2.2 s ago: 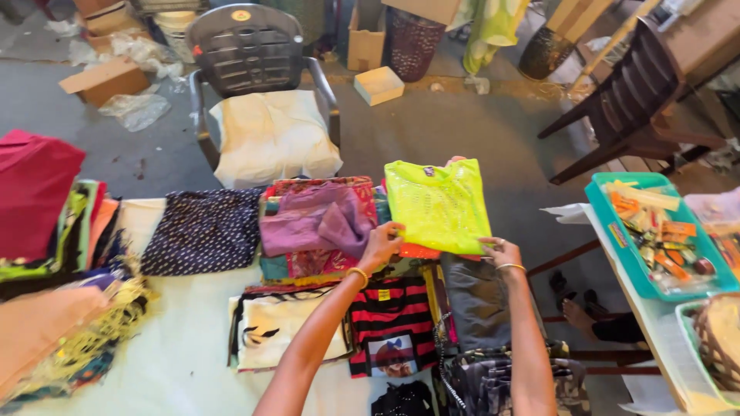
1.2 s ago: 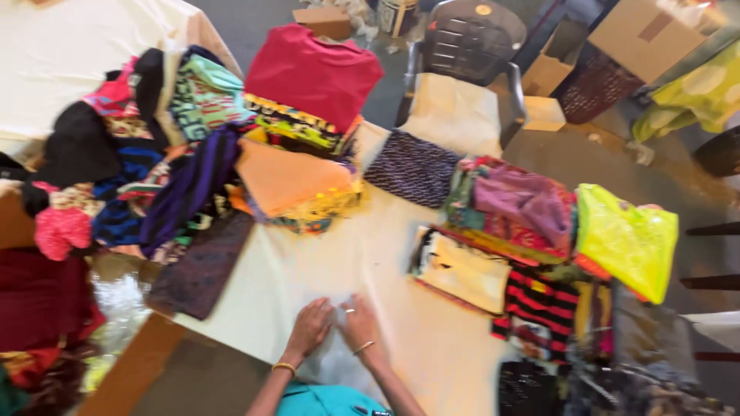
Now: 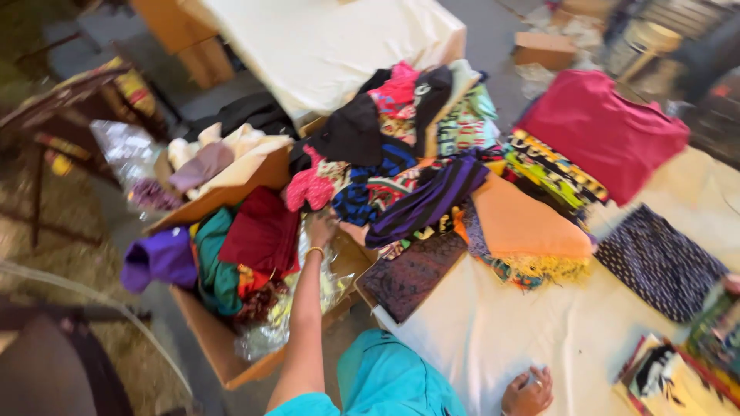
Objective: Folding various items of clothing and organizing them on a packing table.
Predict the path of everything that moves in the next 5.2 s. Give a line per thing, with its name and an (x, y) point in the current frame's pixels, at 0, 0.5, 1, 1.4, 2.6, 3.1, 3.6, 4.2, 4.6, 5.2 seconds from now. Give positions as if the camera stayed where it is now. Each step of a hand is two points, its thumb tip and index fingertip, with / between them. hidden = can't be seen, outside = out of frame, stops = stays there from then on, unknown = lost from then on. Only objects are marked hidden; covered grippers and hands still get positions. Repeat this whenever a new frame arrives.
white heart-print pants: (334, 173) (334, 173) (333, 164) (335, 162) hidden (606, 393) outside outside outside outside
left hand: (340, 222)/(334, 212) (333, 176)/(320, 168) (335, 167)/(317, 156) (321, 150)/(313, 154) unknown
right hand: (527, 371)/(532, 368) (519, 368)/(528, 363) (519, 369)/(528, 365) (522, 369)/(530, 367) (525, 365)/(534, 359) outside outside outside outside (716, 410)/(714, 405)

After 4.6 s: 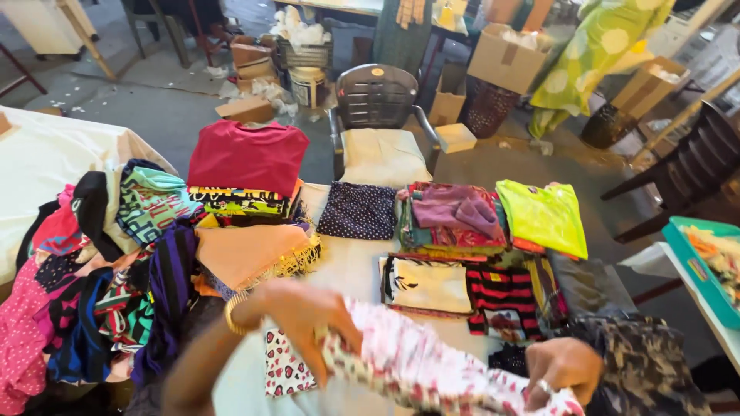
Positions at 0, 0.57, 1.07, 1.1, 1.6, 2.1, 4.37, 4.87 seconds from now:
white heart-print pants: (410, 364) (365, 350) (341, 364) (340, 364) (332, 354) (343, 282) (317, 188) (296, 206)
left hand: (322, 379)/(350, 351) (359, 293)/(348, 283) (350, 320)/(351, 307) (347, 323)/(349, 308) (367, 314)/(358, 290) (378, 204)/(379, 197) unknown
right hand: (544, 385)/(532, 372) (404, 288)/(407, 286) (351, 332)/(369, 311) (355, 331)/(368, 314) (378, 324)/(383, 311) (344, 305)/(374, 293) (320, 285)/(318, 274) (369, 315)/(365, 306)

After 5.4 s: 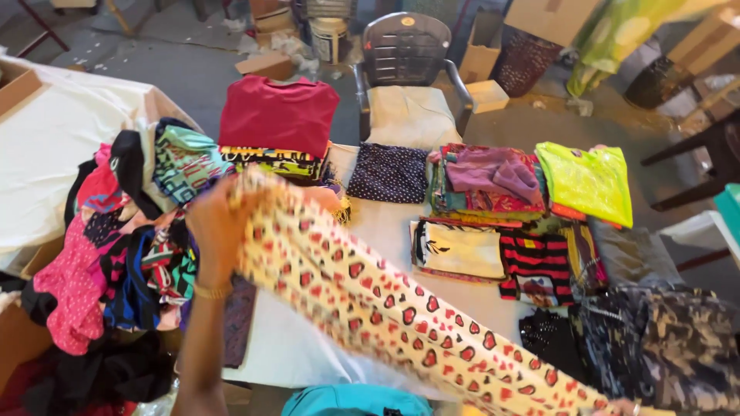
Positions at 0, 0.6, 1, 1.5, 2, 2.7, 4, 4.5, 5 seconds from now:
white heart-print pants: (382, 306) (313, 317) (328, 320) (313, 330) (331, 343) (393, 320) (391, 335) (335, 316) (323, 314)
left hand: (260, 192)/(238, 189) (198, 264)/(169, 279) (218, 287)/(195, 291) unknown

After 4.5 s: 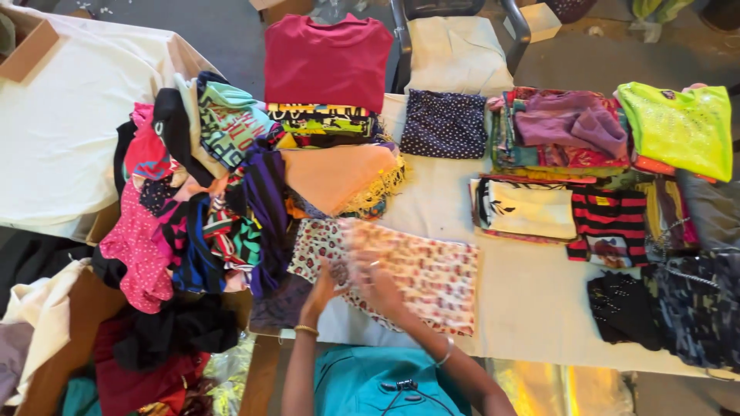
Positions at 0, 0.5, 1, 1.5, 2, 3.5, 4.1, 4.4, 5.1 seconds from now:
white heart-print pants: (399, 275) (384, 273) (377, 266) (392, 273) (436, 279) (451, 284) (436, 280) (456, 282) (481, 284)
left hand: (324, 259)/(346, 262) (318, 258)/(309, 243) (318, 259)/(293, 255) (335, 264)/(318, 256) (354, 283)/(346, 277) (381, 290)/(366, 276) (363, 277)/(350, 267) (416, 275)/(403, 255) (484, 282)/(481, 261)
right hand: (357, 280)/(364, 276) (434, 296)/(445, 290) (445, 289)/(457, 298) (471, 270)/(470, 264) (541, 304)/(557, 295) (411, 277)/(437, 251) (400, 278)/(417, 251) (448, 262)/(428, 255) (500, 288)/(505, 283)

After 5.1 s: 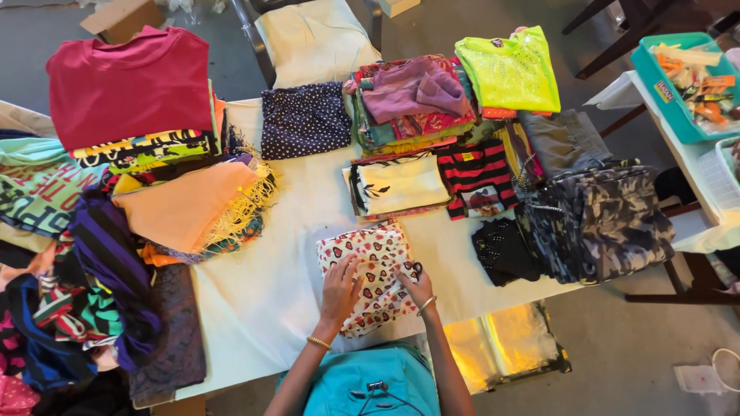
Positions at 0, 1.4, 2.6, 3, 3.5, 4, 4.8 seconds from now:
white heart-print pants: (369, 277) (375, 276) (342, 283) (301, 256) (317, 272) (317, 276) (304, 227)
left hand: (363, 277)/(356, 257) (371, 276)/(357, 246) (307, 274)/(274, 252) (245, 292)/(260, 287) (286, 294)/(272, 291) (295, 305)/(274, 301) (260, 229)/(269, 216)
right hand: (393, 274)/(400, 266) (362, 261)/(377, 230) (324, 282)/(320, 251) (343, 272)/(348, 260) (371, 284)/(381, 281) (348, 299)/(367, 291) (365, 229)/(361, 228)

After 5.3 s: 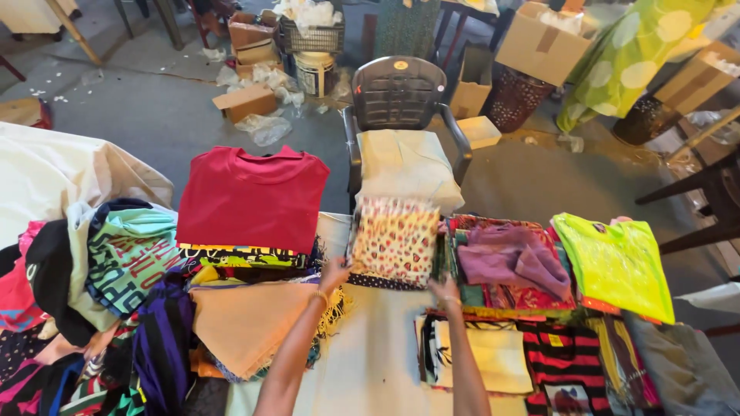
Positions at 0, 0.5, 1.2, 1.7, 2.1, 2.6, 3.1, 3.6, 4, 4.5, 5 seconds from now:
white heart-print pants: (394, 240) (375, 251) stops
black Gucci T-shirt: (54, 277) (54, 277) (54, 277) (29, 284) outside outside (322, 398) (311, 411) outside outside outside
left hand: (351, 268)/(346, 259) outside outside (34, 338)/(28, 336) outside outside outside outside outside outside outside
right hand: (430, 280)/(441, 269) outside/(346, 408) outside/(348, 407) unknown

